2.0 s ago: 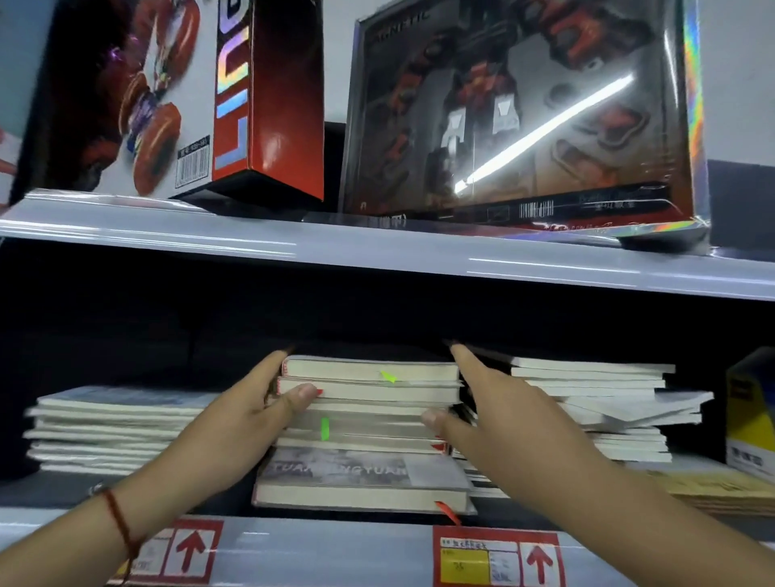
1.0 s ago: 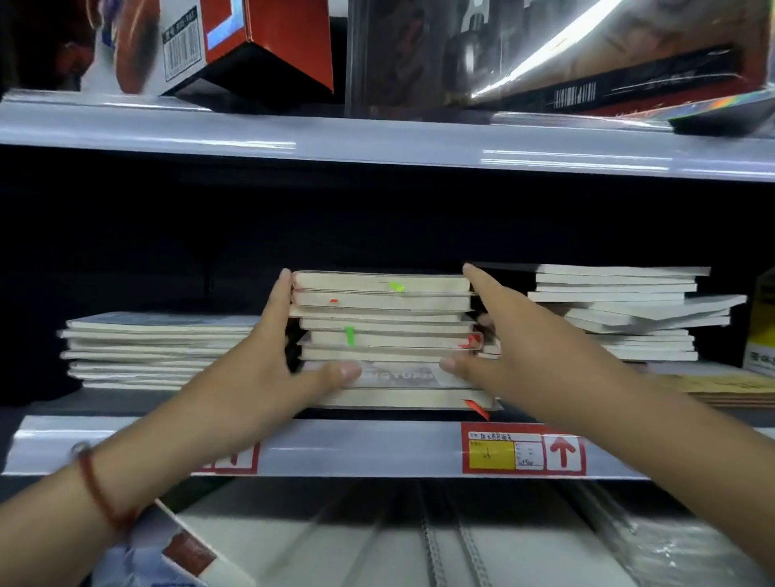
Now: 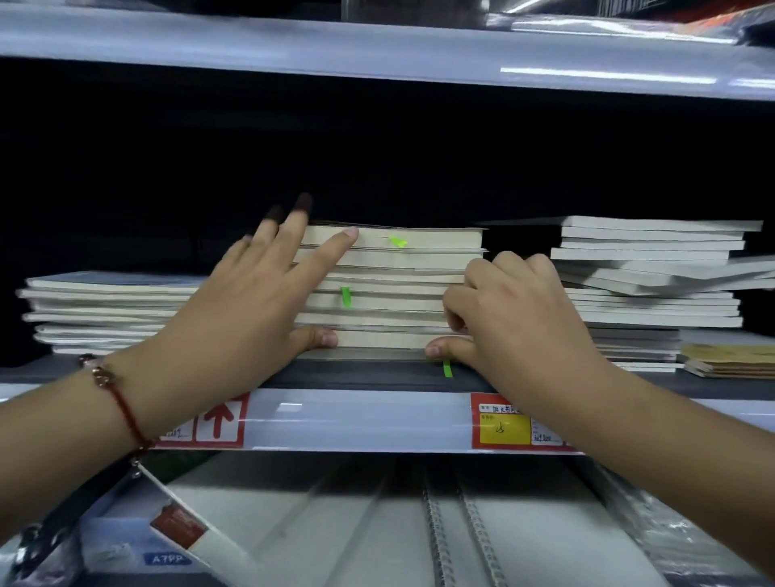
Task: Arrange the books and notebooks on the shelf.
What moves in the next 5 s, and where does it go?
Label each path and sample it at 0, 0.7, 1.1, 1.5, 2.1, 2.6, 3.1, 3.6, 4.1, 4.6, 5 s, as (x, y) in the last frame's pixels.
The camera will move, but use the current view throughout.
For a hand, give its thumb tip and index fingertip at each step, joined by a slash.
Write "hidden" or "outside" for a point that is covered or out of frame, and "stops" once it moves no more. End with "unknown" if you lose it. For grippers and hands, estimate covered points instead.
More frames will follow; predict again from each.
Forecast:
stack of thick cream notebooks with ribbon bookmarks: (390, 284) (388, 289) (383, 292) (379, 291) (375, 292) (380, 294) (372, 295) stops
gray-covered hardback notebook: (385, 339) (381, 338) (375, 338) (375, 338) (372, 337) (378, 336) (372, 338) (362, 340) stops
stack of thin white notebooks: (654, 288) (654, 288) (654, 288) (654, 288) (654, 288) (654, 288) (654, 288) (654, 288) (654, 288) (654, 288) (618, 291)
left hand: (340, 336)/(350, 219) (297, 361)/(340, 226) (310, 354)/(336, 214) (324, 251)/(300, 243) (282, 219)/(290, 248) (281, 221)/(298, 244) (275, 230)/(275, 233) (320, 243)/(263, 187) (594, 315)/(561, 227) (690, 294)/(557, 207) (683, 282)/(529, 227)
right hand: (424, 350)/(467, 328) (473, 354)/(483, 335) (441, 348)/(492, 335) (439, 278)/(480, 241) (454, 215)/(456, 255) (474, 232)/(479, 250) (456, 268)/(455, 250) (450, 273)/(492, 224) outside outside (772, 225)/(737, 245)

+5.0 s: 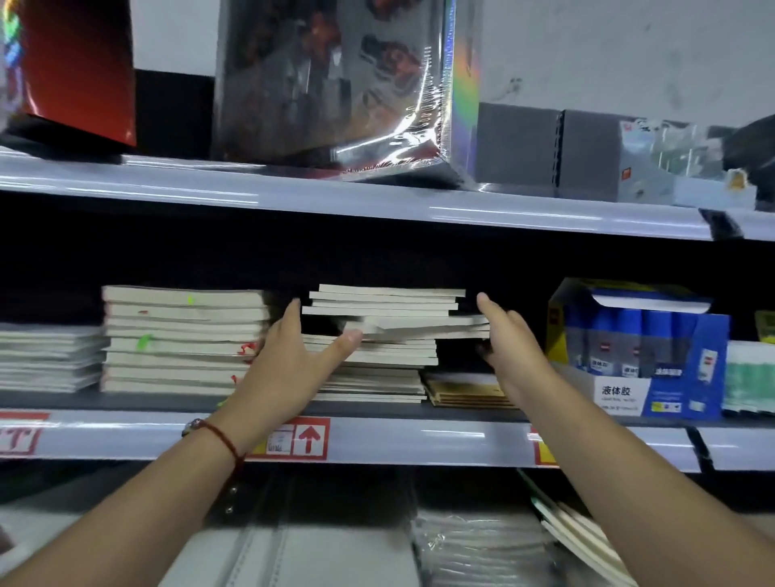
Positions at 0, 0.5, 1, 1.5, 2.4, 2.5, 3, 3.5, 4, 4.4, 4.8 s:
stack of thin white notebooks: (381, 339) (372, 338) (367, 340) (357, 340) (358, 341) (357, 340) (354, 340) (360, 341) stops
left hand: (363, 330)/(303, 291) (355, 319)/(311, 291) (324, 315)/(298, 290) (310, 315)/(309, 299) (309, 307)/(292, 286) (306, 310)/(306, 300) (311, 312)/(304, 305) (337, 317)/(301, 265) (320, 342)/(315, 285) outside/(217, 562) outside/(65, 550)
right hand: (478, 292)/(493, 306) (456, 297)/(459, 307) (418, 299)/(443, 294) (375, 336)/(437, 281) (405, 301)/(431, 298) (399, 305)/(430, 297) (396, 309)/(416, 302) (420, 303)/(438, 299) (412, 323)/(429, 307) outside/(346, 519) outside/(223, 544)

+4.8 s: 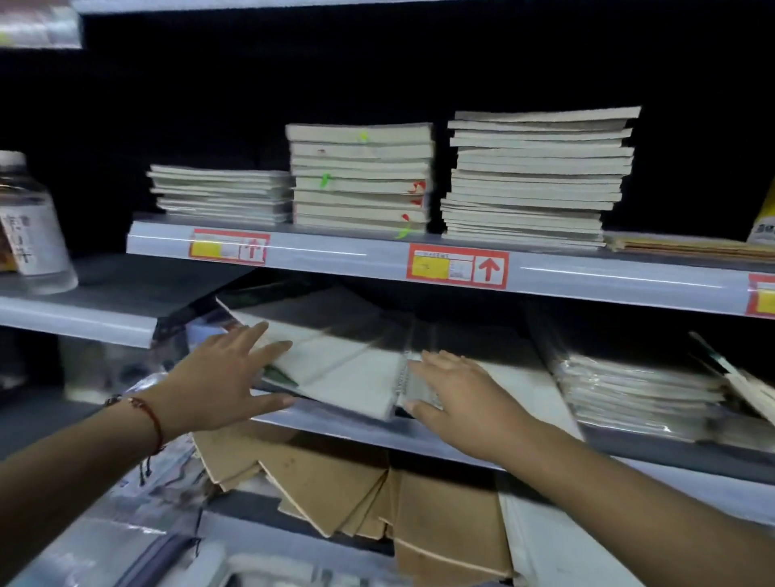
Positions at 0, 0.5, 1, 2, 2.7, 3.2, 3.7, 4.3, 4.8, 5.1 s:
bunch of white spiral notebooks with green and red bands: (327, 345) (327, 345) (310, 336) (321, 340) (310, 352) (288, 361) (309, 383) (340, 367) (354, 343) (353, 340)
left hand: (292, 397)/(287, 341) (247, 366)/(264, 317) unknown
right hand: (405, 398)/(404, 351) (332, 408)/(335, 364) (334, 395)/(337, 365) (369, 399)/(365, 343) (338, 444)/(320, 383) (337, 360)/(325, 375) (325, 394)/(330, 395) (378, 385)/(373, 383) (387, 345)/(393, 350) (351, 378)/(381, 339)

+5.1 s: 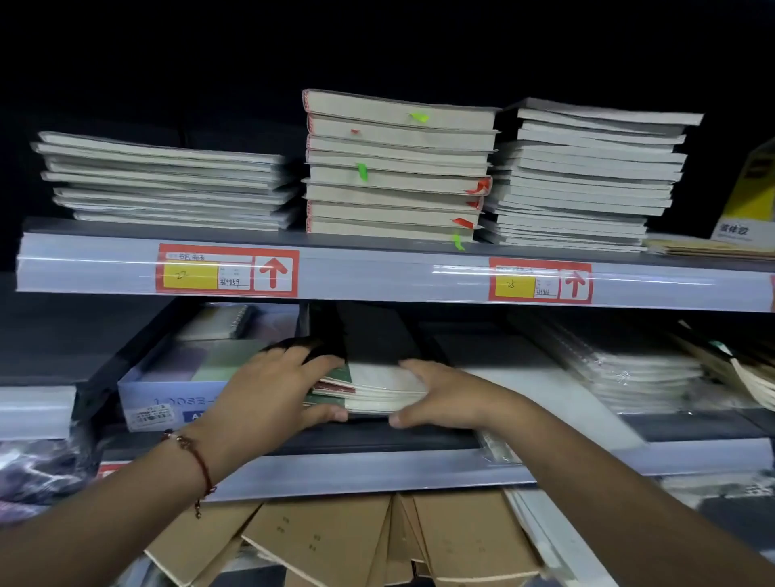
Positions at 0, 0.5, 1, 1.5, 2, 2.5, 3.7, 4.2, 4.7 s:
bunch of plain white spiral notebooks: (545, 381) (545, 381) (545, 381) (545, 381) (545, 381) (563, 404) (544, 379) (514, 371) (517, 369)
left hand: (350, 411)/(336, 361) (349, 405)/(331, 351) (347, 385)/(317, 371) (335, 431)/(318, 369) (318, 437)/(315, 370) (498, 460)/(466, 402) (502, 420)/(476, 396) (492, 403)/(465, 382) (461, 408)/(464, 374)
right hand: (390, 418)/(399, 360) (401, 397)/(415, 358) (405, 354)/(410, 354) (385, 410)/(407, 374) (397, 404)/(410, 357) (562, 458)/(549, 407) (569, 411)/(554, 381) (548, 386)/(544, 367) (577, 412)/(578, 392)

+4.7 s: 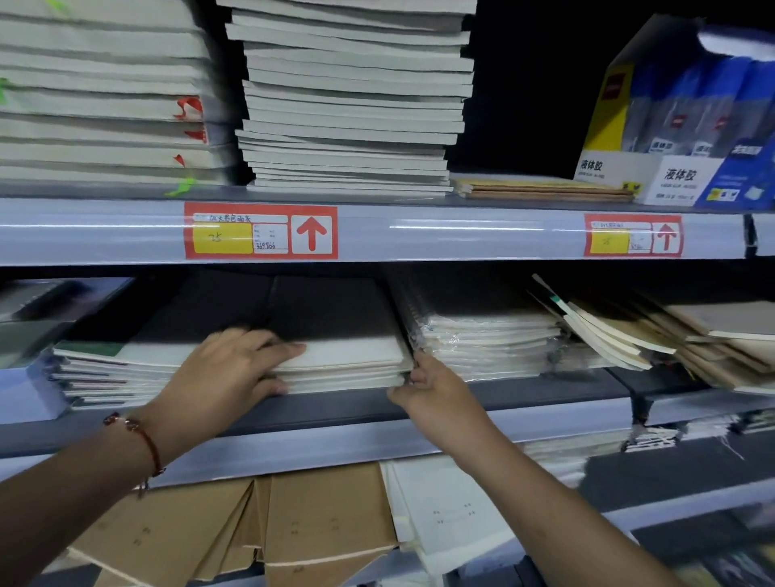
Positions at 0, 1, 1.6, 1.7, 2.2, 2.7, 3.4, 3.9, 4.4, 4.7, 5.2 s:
bunch of plain white spiral notebooks: (339, 339) (335, 338) (339, 337) (341, 337) (311, 344) (311, 344) (311, 344) (311, 344) hidden hidden hidden
bunch of bent kraft notebooks with green spines: (605, 327) (605, 327) (605, 327) (605, 327) (605, 327) (605, 327) (584, 332) (585, 332) (542, 337) stops
left hand: (285, 385)/(296, 347) (311, 391)/(306, 342) (298, 403)/(287, 365) (293, 403)/(289, 362) (470, 384)/(468, 320) (627, 353)/(573, 293) (612, 346)/(567, 305) (609, 363)/(572, 314) outside/(769, 307) outside outside
right hand: (393, 385)/(396, 362) (387, 377)/(404, 363) (381, 390)/(398, 374) (387, 410)/(399, 371) (639, 457)/(640, 409) (749, 425)/(726, 375) (637, 364)/(638, 334) (646, 368)/(635, 338) outside outside outside

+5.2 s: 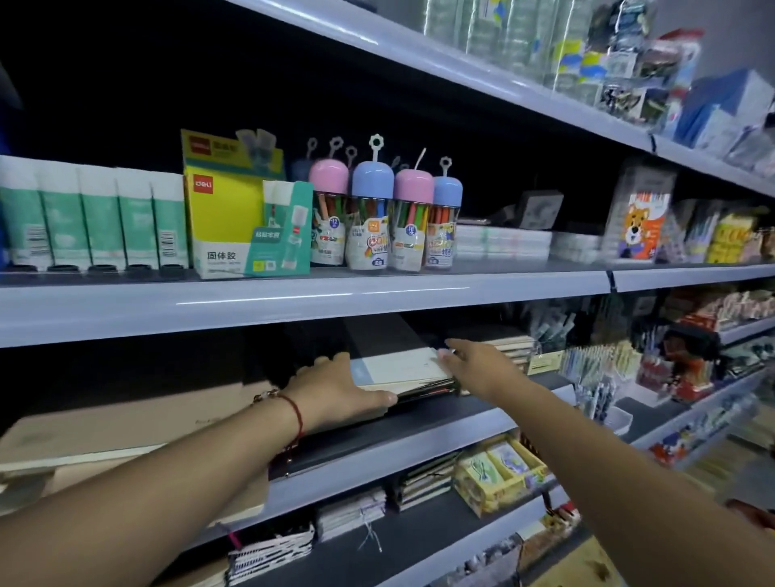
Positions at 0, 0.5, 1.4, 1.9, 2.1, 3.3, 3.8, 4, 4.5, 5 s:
bunch of white and light blue notebooks: (397, 367) (393, 369) (384, 361) (365, 361) (359, 360) (359, 365) (346, 370) stops
left hand: (400, 400)/(352, 369) (391, 395)/(355, 369) (394, 391)/(344, 344) (342, 405)/(315, 367) (343, 402)/(315, 358) (348, 393)/(314, 381) (334, 399)/(301, 369) (334, 391)/(297, 356) (321, 387)/(298, 339) (319, 367)/(280, 361)
right hand: (439, 349)/(448, 339) (454, 338)/(465, 362) (436, 357)/(433, 362) (420, 356)/(414, 363) (410, 349)/(402, 355) (402, 353)/(398, 353) (385, 353)/(384, 363) (378, 380)/(386, 373) (373, 392)/(382, 381) (381, 369)/(384, 373)

